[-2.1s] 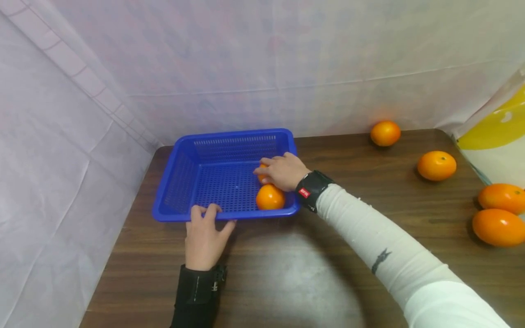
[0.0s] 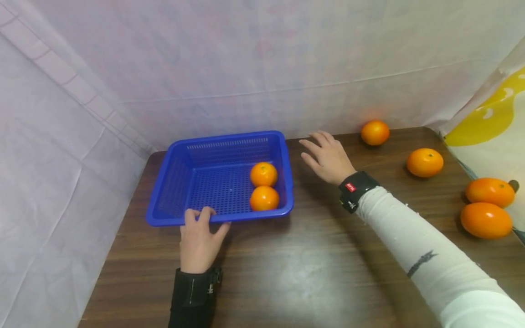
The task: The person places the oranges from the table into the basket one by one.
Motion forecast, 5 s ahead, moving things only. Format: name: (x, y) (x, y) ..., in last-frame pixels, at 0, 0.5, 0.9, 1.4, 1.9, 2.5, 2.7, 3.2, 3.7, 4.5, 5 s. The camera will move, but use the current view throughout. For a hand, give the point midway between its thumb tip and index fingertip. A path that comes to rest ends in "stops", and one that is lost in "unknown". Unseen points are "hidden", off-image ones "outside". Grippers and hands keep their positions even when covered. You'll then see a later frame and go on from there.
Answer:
right hand: (300, 148) (323, 146) (340, 150) (363, 151) (380, 154) (396, 149) (397, 149) (399, 153) (404, 158) (403, 158) (399, 158)

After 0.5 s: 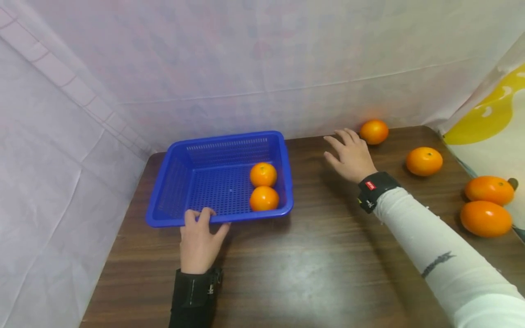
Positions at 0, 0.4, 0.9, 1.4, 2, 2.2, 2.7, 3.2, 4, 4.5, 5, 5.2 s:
orange: (424, 161) (424, 161) (424, 161) (424, 161) (424, 161) (424, 161) (424, 158) (424, 158) (424, 158) (420, 158) (398, 156) (388, 157)
right hand: (323, 146) (339, 150) (362, 151) (379, 153) (395, 148) (396, 148) (398, 152) (403, 157) (403, 157) (398, 157) (377, 157) (368, 158)

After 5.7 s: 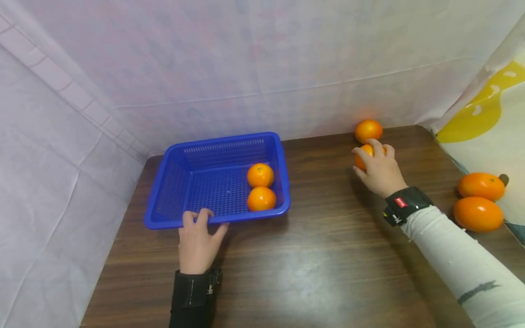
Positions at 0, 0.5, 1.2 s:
orange: (369, 158) (355, 159) (334, 156)
right hand: (351, 159) (339, 161) (319, 159)

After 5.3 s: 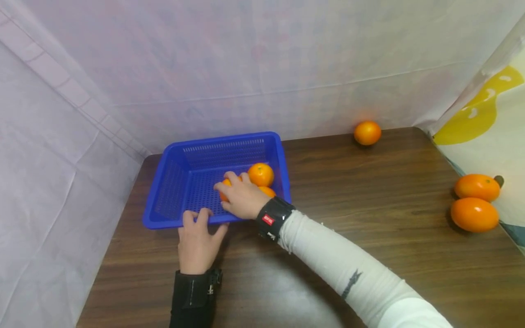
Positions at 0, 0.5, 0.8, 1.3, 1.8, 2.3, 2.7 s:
orange: (232, 190) (231, 193) (231, 194) (231, 201) stops
right hand: (216, 195) (214, 198) (214, 200) (215, 202) (215, 198) (220, 195) (229, 195)

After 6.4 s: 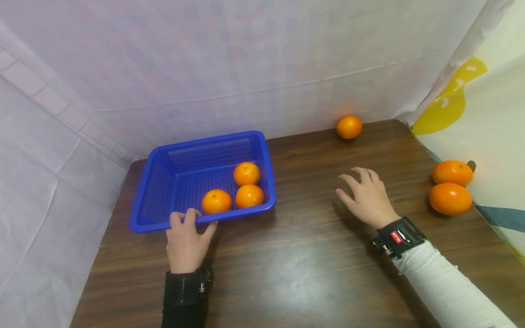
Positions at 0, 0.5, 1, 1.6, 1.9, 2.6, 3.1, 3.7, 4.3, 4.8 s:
orange: (450, 199) (450, 199) (450, 199) (450, 199) (450, 199) (454, 196) (457, 197) (451, 195) (451, 195) (440, 194)
right hand: (336, 184) (352, 184) (372, 184) (395, 184) (403, 184) (424, 185) (431, 186) (429, 186) (429, 187) (418, 188)

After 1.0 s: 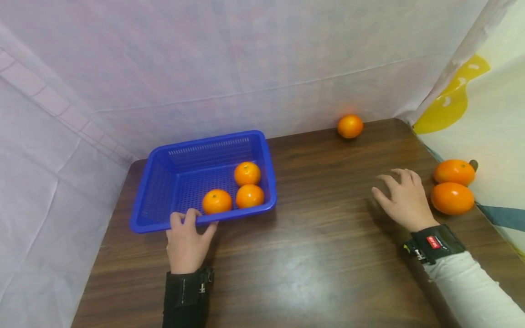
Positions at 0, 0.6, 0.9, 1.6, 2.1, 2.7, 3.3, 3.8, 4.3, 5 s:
orange: (452, 199) (452, 199) (452, 199) (456, 196) (459, 196) (453, 195) (453, 195) (442, 194) (423, 190) (401, 188)
right hand: (373, 184) (397, 184) (405, 183) (426, 185) (433, 186) (430, 186) (431, 187) (420, 188) (403, 185) (382, 183)

